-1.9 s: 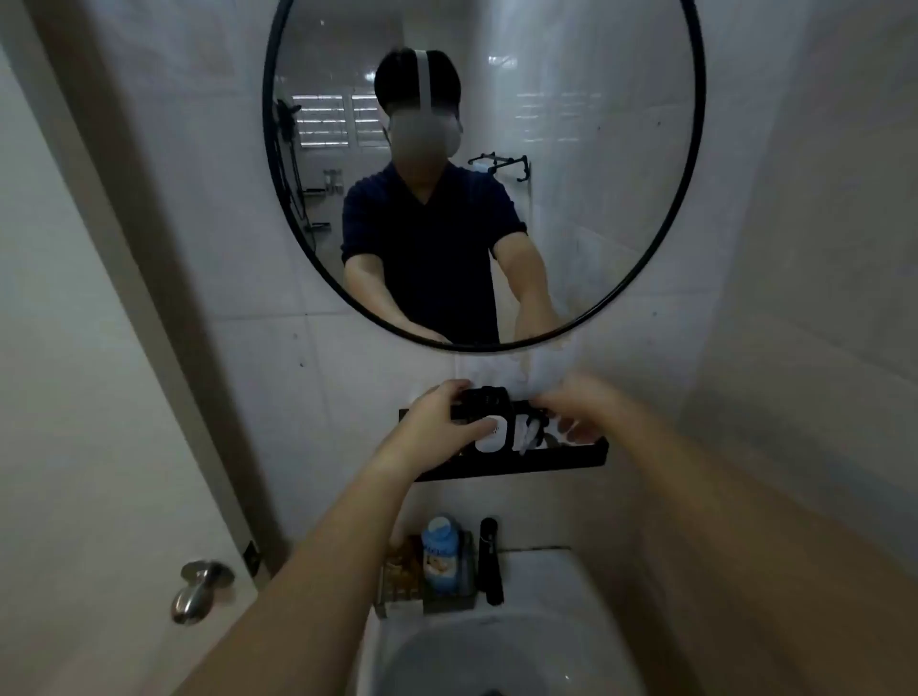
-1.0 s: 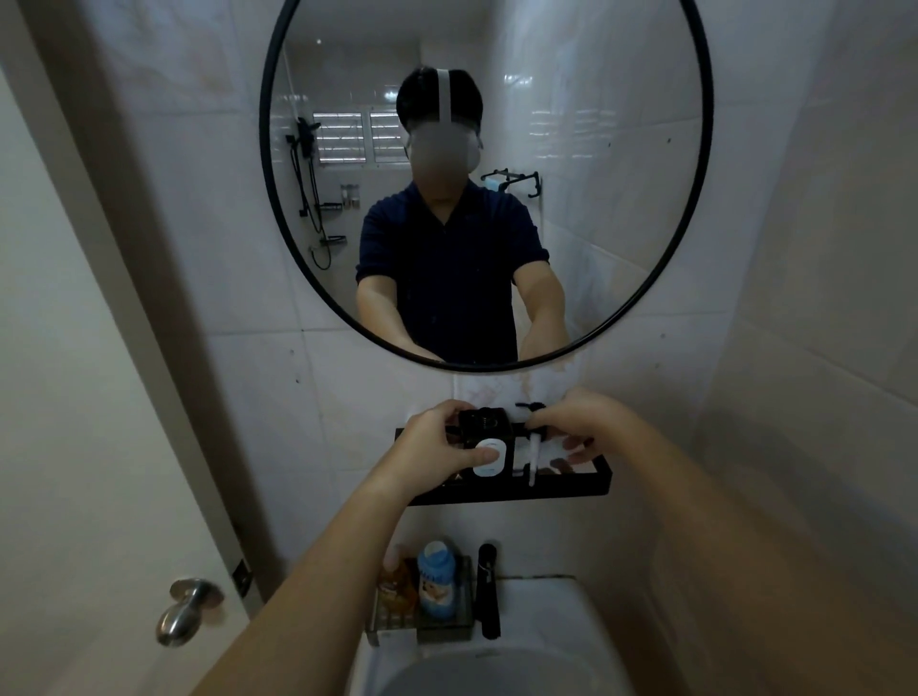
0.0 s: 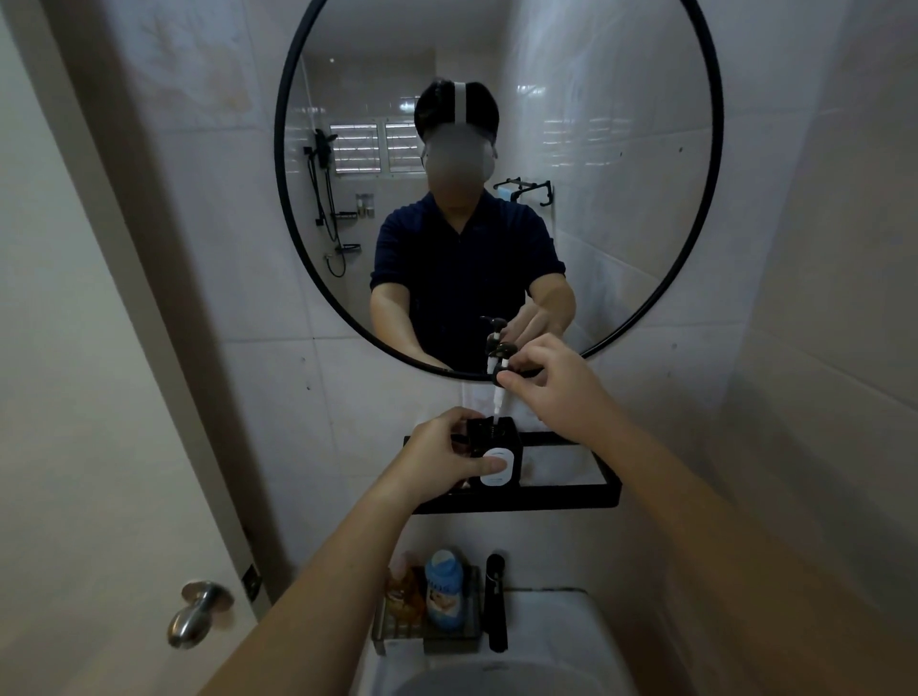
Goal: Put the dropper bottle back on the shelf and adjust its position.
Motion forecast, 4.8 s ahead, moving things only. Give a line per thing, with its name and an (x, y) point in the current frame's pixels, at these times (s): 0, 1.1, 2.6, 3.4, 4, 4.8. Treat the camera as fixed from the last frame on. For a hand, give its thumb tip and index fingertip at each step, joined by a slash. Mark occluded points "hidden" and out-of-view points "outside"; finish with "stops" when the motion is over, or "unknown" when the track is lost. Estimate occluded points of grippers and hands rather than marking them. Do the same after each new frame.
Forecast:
black pump head with white tube: (502, 379) (493, 406) stops
right hand: (501, 373)/(507, 369) (493, 421)/(493, 407) (489, 426)/(496, 408) (486, 424)/(495, 404) (491, 432)/(496, 410) (491, 429)/(494, 404)

